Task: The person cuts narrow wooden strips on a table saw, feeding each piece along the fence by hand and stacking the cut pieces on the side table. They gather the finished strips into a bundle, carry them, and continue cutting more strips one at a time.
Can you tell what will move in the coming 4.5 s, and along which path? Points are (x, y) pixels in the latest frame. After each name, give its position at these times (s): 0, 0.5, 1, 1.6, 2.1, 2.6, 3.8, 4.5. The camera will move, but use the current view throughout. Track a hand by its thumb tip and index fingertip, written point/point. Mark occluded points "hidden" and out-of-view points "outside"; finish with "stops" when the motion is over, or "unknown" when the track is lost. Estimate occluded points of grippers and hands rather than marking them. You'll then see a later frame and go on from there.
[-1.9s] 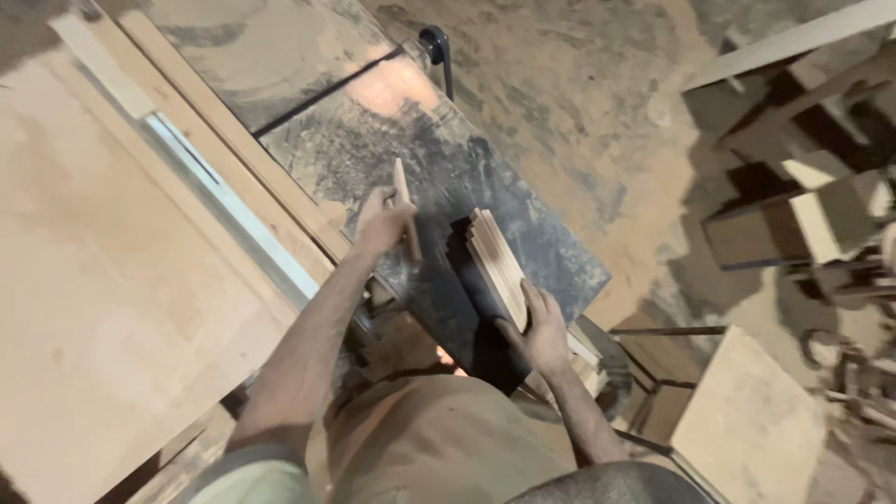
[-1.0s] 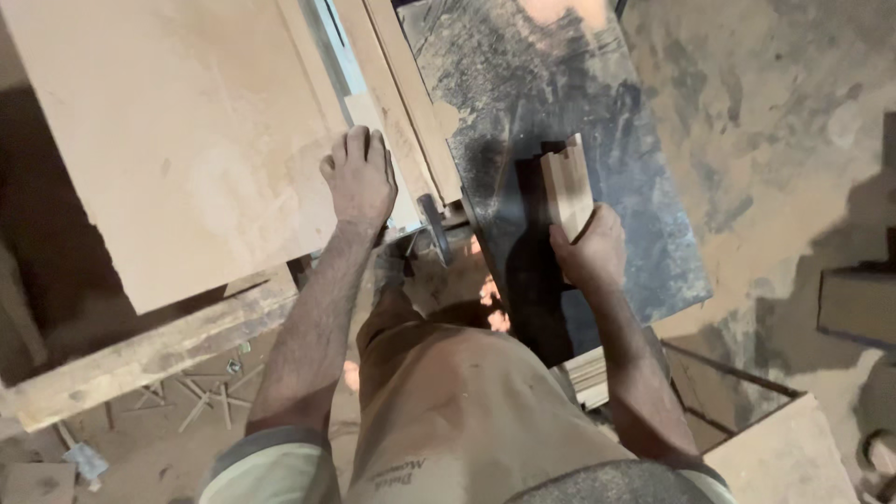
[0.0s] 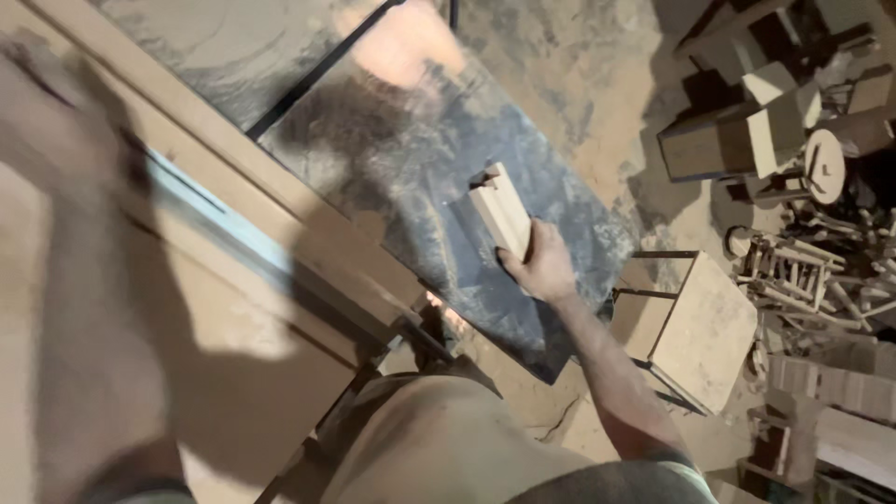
bundle of wooden strips: (503, 217) (492, 211) (486, 211) (492, 213) (498, 212) (502, 217) (468, 234) (491, 244)
narrow wooden strip: (120, 140) (22, 68) (22, 68) hidden hidden hidden hidden hidden
narrow wooden strip: hidden hidden (337, 298) (331, 296) (324, 298) (305, 284) (18, 73) (18, 73)
right hand: (503, 252)/(529, 226) (485, 243)/(509, 194) (480, 233)/(500, 207) (486, 234)/(507, 220) (493, 236)/(511, 199) (497, 244)/(515, 205) (472, 266)/(492, 253) (506, 288)/(512, 243)

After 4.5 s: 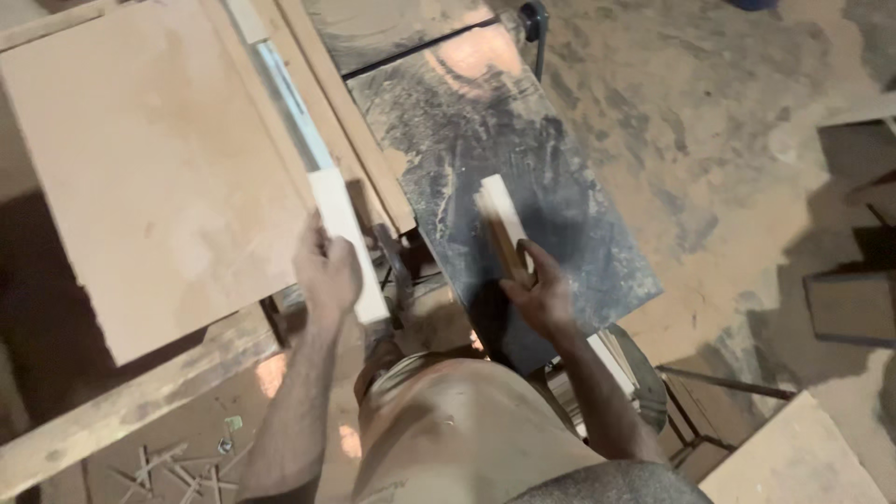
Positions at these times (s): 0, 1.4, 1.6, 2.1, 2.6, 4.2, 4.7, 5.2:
bundle of wooden strips: (504, 235) (523, 272) (526, 247) (455, 222) (493, 255) (473, 224) (483, 252) (483, 263)
narrow wooden strip: (349, 245) (267, 61) (255, 30) (246, 8) (246, 8) hidden hidden hidden
narrow wooden strip: hidden hidden hidden (412, 219) (349, 206) outside stops
narrow wooden strip: hidden hidden hidden hidden hidden (360, 182) (338, 228) (347, 204)
left hand: (340, 243)/(334, 211) (257, 33)/(249, 12) (260, 1)/(268, 9) (423, 239)/(423, 220) (352, 205)/(339, 181) (345, 143)/(370, 142) (345, 231)/(343, 214) (357, 205)/(340, 184)
right hand: (506, 284)/(526, 242) (528, 313)/(539, 282) (521, 290)/(546, 271) (457, 281)/(468, 248) (498, 312)/(515, 273) (474, 272)/(465, 260) (496, 297)/(505, 271) (490, 311)/(505, 280)

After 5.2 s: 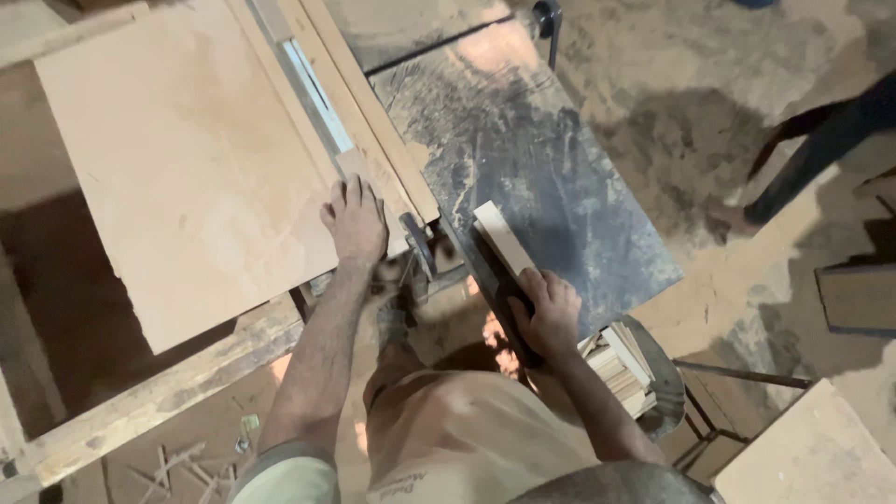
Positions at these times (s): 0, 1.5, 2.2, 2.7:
bundle of wooden strips: (505, 255) (473, 212) (518, 245) (519, 250)
narrow wooden strip: (372, 200) (267, 7) stops
narrow wooden strip: hidden (435, 195) (356, 215) (373, 213)
left hand: (381, 201)/(364, 182) (422, 186)/(430, 179) (350, 214)/(352, 203) (369, 212)/(355, 192)
right hand: (513, 302)/(528, 271) (486, 257)/(479, 244) (529, 283)/(536, 267) (529, 290)/(538, 271)

